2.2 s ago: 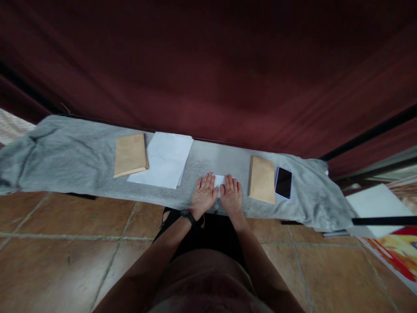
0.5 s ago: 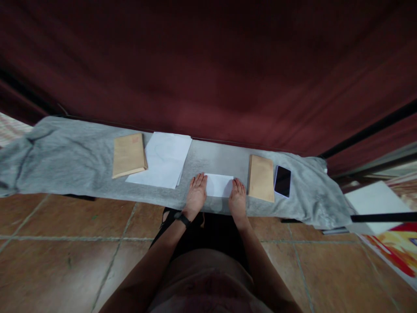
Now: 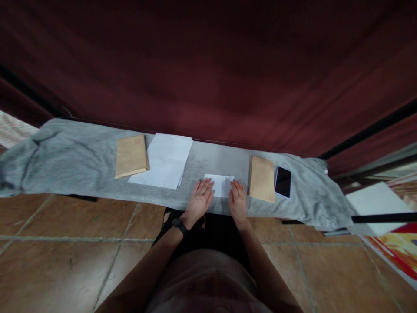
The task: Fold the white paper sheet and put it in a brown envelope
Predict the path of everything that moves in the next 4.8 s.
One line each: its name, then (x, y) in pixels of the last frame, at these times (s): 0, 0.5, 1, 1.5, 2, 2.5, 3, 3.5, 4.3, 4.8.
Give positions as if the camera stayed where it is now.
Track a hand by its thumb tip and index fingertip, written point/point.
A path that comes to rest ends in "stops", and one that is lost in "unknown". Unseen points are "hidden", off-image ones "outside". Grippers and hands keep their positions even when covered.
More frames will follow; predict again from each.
brown envelope: (131, 156) (131, 156) (131, 156) (131, 156) (131, 156) (131, 156) (131, 156) (131, 156) (131, 156) (120, 159)
left hand: (211, 194)/(214, 184) (220, 210)/(223, 197) (220, 212)/(223, 197) (220, 211)/(221, 196) (210, 205)/(210, 193) (201, 199)/(209, 193) (204, 197)/(210, 192) (205, 179)/(205, 180) (164, 171)/(163, 166) (121, 174)/(112, 176)
right hand: (232, 194)/(230, 183) (225, 206)/(223, 195) (229, 207)/(228, 195) (233, 208)/(233, 196) (233, 207)/(233, 195) (233, 206)/(233, 195) (235, 204)/(233, 193) (232, 187)/(230, 188) (231, 182)/(231, 178) (231, 183)/(231, 178)

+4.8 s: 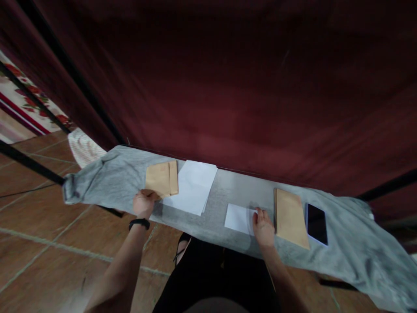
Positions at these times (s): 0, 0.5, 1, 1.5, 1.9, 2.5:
folded white paper sheet: (242, 219) (241, 220) (259, 215) stops
brown envelope: (158, 180) (179, 198) (206, 220) (219, 218) (222, 219) (224, 222)
right hand: (257, 215)/(256, 210) (248, 217)/(247, 209) (231, 234)/(228, 227) (245, 226)/(242, 221) (250, 227)/(245, 224) (255, 225)/(248, 225)

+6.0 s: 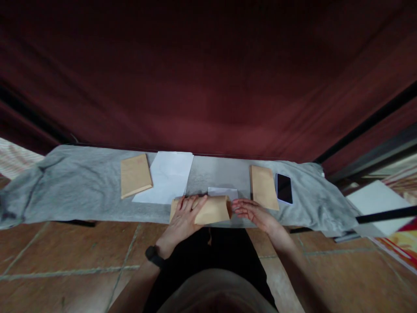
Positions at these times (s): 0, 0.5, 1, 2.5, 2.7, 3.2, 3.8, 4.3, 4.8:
brown envelope: (201, 210) (188, 209) (188, 209) (201, 208) (202, 208) (203, 207) (211, 188) (218, 186) (214, 187)
left hand: (202, 221)/(206, 197) (189, 218)/(188, 196) (188, 219)/(187, 196) (203, 219)/(205, 194) (204, 218)/(207, 194) (204, 217)/(208, 194) (207, 209)/(202, 203) (215, 206)/(211, 196) (204, 206)/(208, 196)
right hand: (239, 205)/(233, 205) (232, 202)/(239, 199) (239, 196)/(238, 196) (225, 204)/(220, 203) (227, 203)/(224, 203) unknown

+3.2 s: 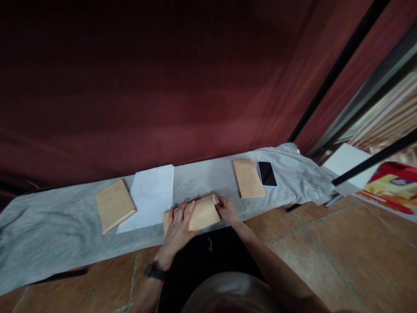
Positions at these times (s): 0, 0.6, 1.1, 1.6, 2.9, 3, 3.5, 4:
brown envelope: (192, 217) (196, 195) (203, 191) (200, 194) stops
left hand: (196, 227)/(193, 203) (196, 217)/(191, 213) (205, 212)/(200, 203) (195, 215)/(197, 203) (213, 207)/(215, 196) (213, 211)/(215, 199) (211, 218)/(214, 210) (205, 215)/(209, 208)

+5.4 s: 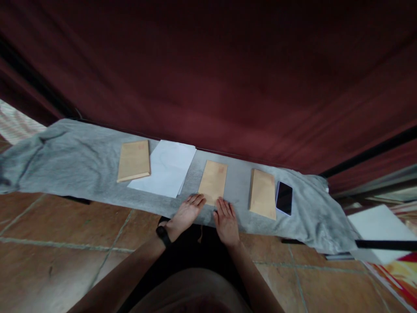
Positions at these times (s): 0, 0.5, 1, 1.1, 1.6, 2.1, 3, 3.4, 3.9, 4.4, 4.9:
left hand: (199, 207)/(207, 203) (214, 219)/(217, 207) (215, 220)/(220, 207) (215, 220)/(220, 207) (215, 220)/(220, 207) (215, 221)/(219, 208) (212, 215)/(215, 205) (212, 215)/(214, 203) (209, 210)/(212, 203) (204, 211)/(210, 205) (214, 194)/(217, 185)
right hand: (216, 214)/(216, 202) (214, 202)/(212, 191) (215, 179)/(214, 171) (214, 177)/(214, 169) (210, 181)/(207, 172) (208, 190)/(203, 182) (215, 187)/(211, 182) (216, 181)/(217, 173) (213, 191)/(213, 181) (211, 202)/(211, 190) (211, 216)/(209, 204)

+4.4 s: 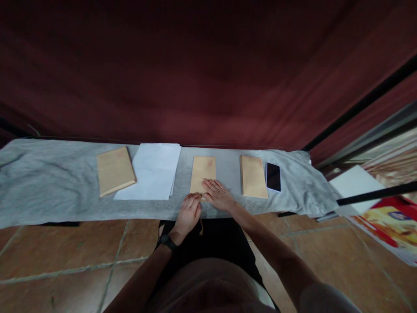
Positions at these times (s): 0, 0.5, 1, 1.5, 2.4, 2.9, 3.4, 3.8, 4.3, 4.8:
left hand: (199, 205)/(204, 199) (206, 188)/(207, 178) (213, 175)/(217, 167) (211, 185)/(217, 178) (202, 200)/(208, 194) (199, 202)/(206, 197) (198, 210)/(200, 198) (207, 215)/(207, 198) (206, 215)/(205, 199) (200, 215)/(203, 198)
right hand: (205, 196)/(202, 184) (207, 209)/(203, 198) (208, 209)/(201, 201) (208, 208)/(202, 202) (211, 200)/(207, 199) (207, 206)/(203, 199) (211, 210)/(209, 198) (214, 209)/(212, 198) (214, 210)/(212, 198) (203, 212)/(202, 199)

